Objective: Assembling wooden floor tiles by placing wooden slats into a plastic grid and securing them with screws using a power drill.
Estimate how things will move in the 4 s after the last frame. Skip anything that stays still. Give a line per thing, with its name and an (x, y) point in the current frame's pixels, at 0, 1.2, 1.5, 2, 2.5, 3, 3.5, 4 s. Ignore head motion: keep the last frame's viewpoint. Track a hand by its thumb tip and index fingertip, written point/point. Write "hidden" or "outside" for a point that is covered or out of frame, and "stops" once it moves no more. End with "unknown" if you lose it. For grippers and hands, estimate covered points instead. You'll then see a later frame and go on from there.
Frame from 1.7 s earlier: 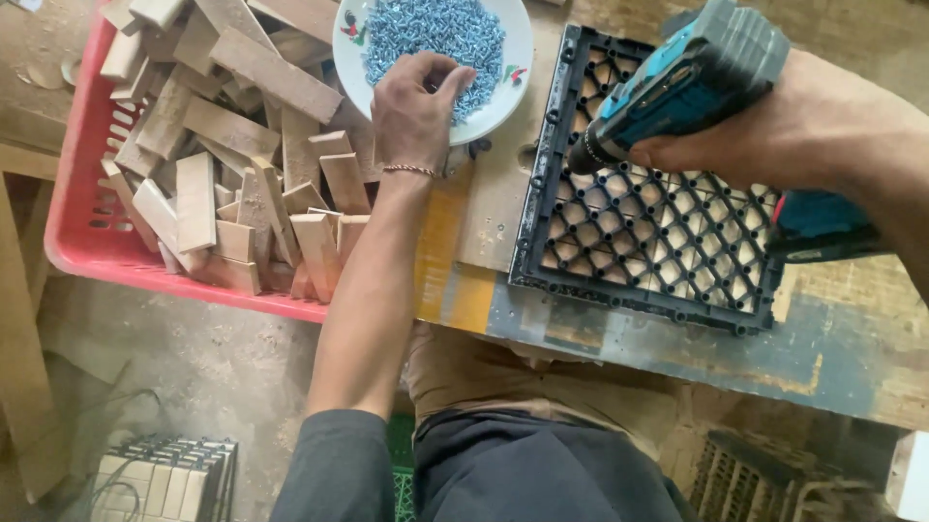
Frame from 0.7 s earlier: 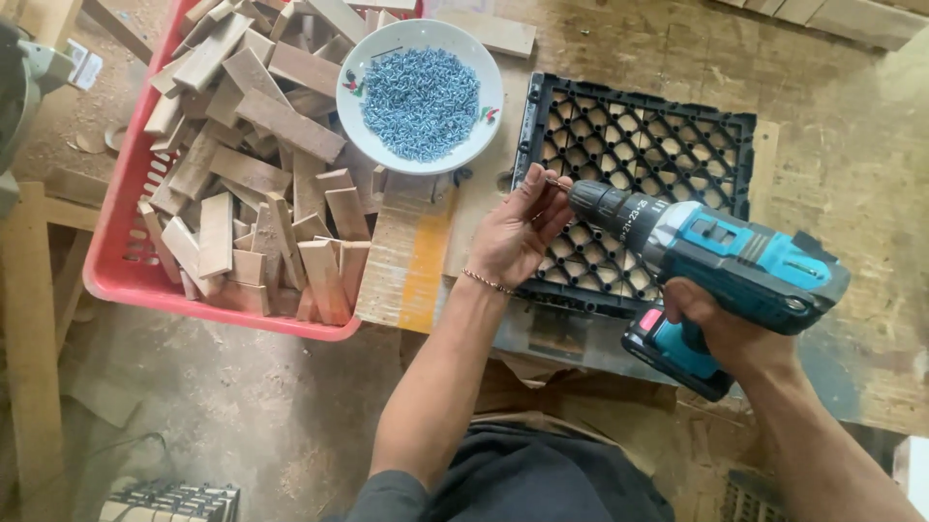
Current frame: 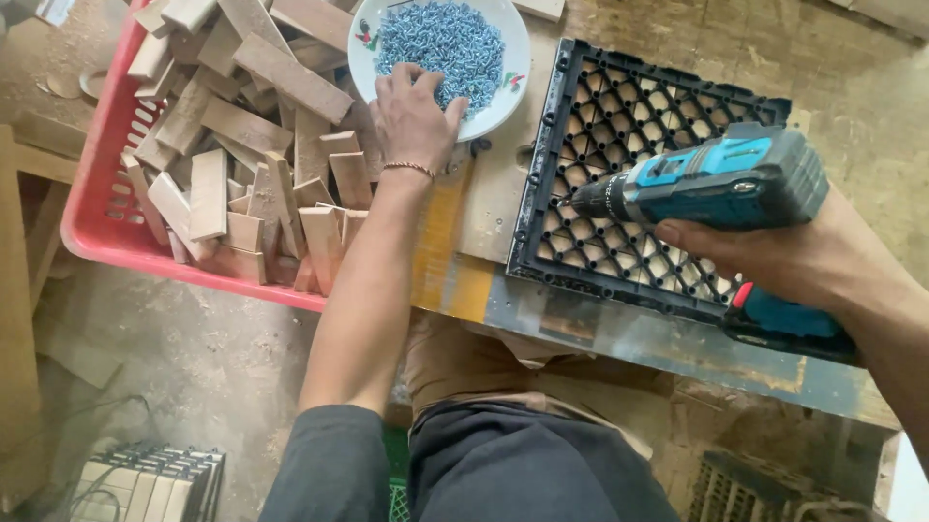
blue and black cordless drill: (711, 183) (778, 206) (808, 252) (823, 284) (785, 269) (764, 243) (684, 164) (652, 133)
small silver screw: hidden hidden hidden hidden (579, 194) (578, 208) (540, 192) hidden
left hand: (466, 98)/(443, 82) (576, 213)/(576, 204) (562, 213)/(546, 219) (599, 211)/(592, 192) (566, 195)/(578, 187) (530, 150)/(530, 189) (472, 105)/(471, 105) (475, 92)/(466, 94)
right hand: (661, 227)/(670, 198) (714, 236)/(754, 278) (790, 267)/(743, 247) (796, 298)/(755, 266) (733, 296)/(723, 267) (708, 276)/(749, 201) (638, 217)/(642, 164) (614, 194)/(617, 153)

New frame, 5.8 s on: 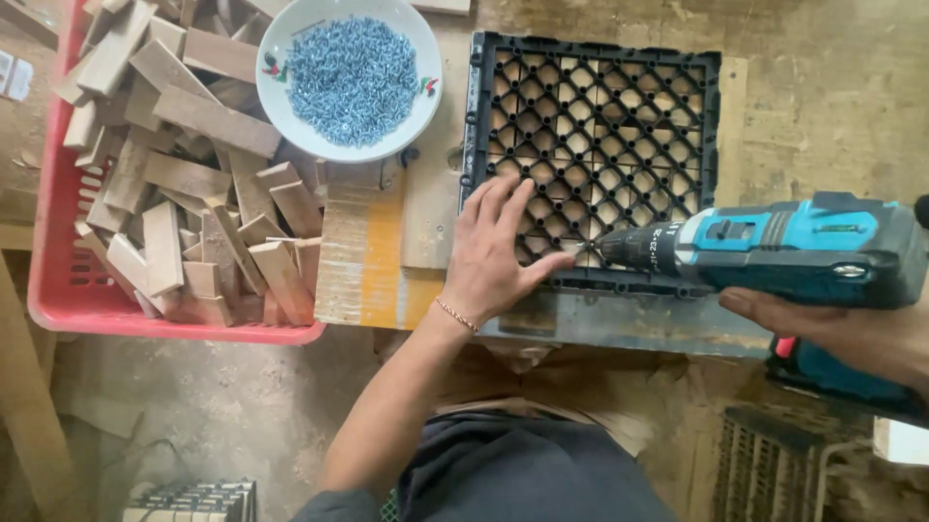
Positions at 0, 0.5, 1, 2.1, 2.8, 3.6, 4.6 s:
blue and black cordless drill: (784, 252) (706, 255) (659, 266) (790, 361) (820, 334) (801, 274) (700, 241)
small silver screw: hidden hidden hidden (634, 233) (624, 245) (622, 268) hidden
left hand: (571, 253)/(535, 187) (390, 118)/(368, 97) (369, 100)/(362, 106) (626, 211)/(624, 226) (614, 228)/(627, 241) (608, 296)/(587, 184) (606, 293)/(589, 196)
right hand: (870, 235)/(764, 268) (672, 309)/(677, 244) (645, 323)/(635, 236) (747, 395)/(753, 335) (752, 384)/(732, 361) (750, 316)/(737, 258) (674, 305)/(690, 238)

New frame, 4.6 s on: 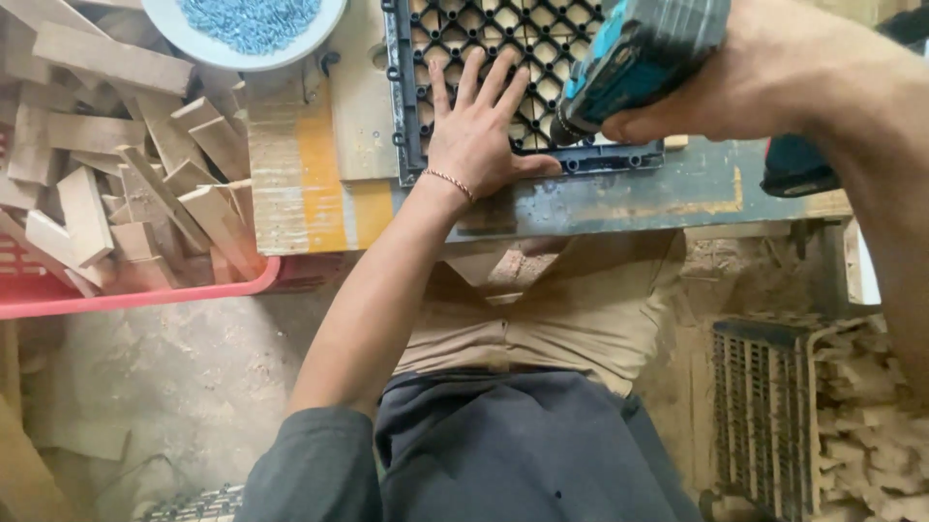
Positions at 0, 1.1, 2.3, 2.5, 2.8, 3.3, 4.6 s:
blue and black cordless drill: (639, 61) (791, 106) (823, 177) (810, 128) (779, 95) (726, 76) (802, 154)
left hand: (563, 172)/(528, 73) outside (586, 77)/(609, 111) (606, 137)/(570, 64) (610, 165)/(561, 78) (609, 162)/(561, 79) (423, 10)/outside
right hand: (624, 140)/(630, 67) (727, 172)/(745, 120) (805, 214)/(795, 147) (748, 186)/(769, 117) (715, 148)/(715, 122) (687, 136)/(683, 97) (726, 189)/(740, 181)

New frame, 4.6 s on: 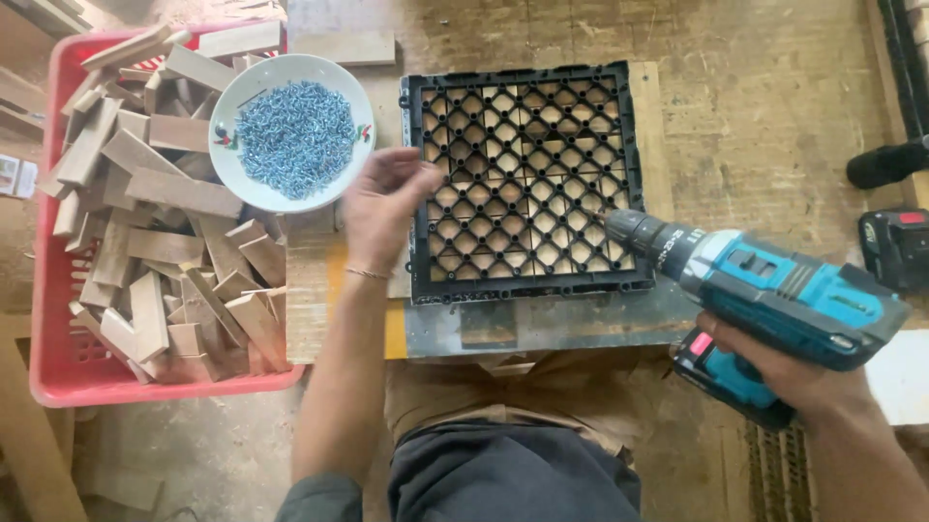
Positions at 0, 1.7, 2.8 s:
blue and black cordless drill: (777, 294) (785, 331) (694, 114)
left hand: (430, 172)/(422, 157) (556, 217)/(576, 219) (434, 139)/(405, 116)
right hand: (708, 320)/(722, 310) (739, 369)/(737, 307) (694, 182)/(692, 158)

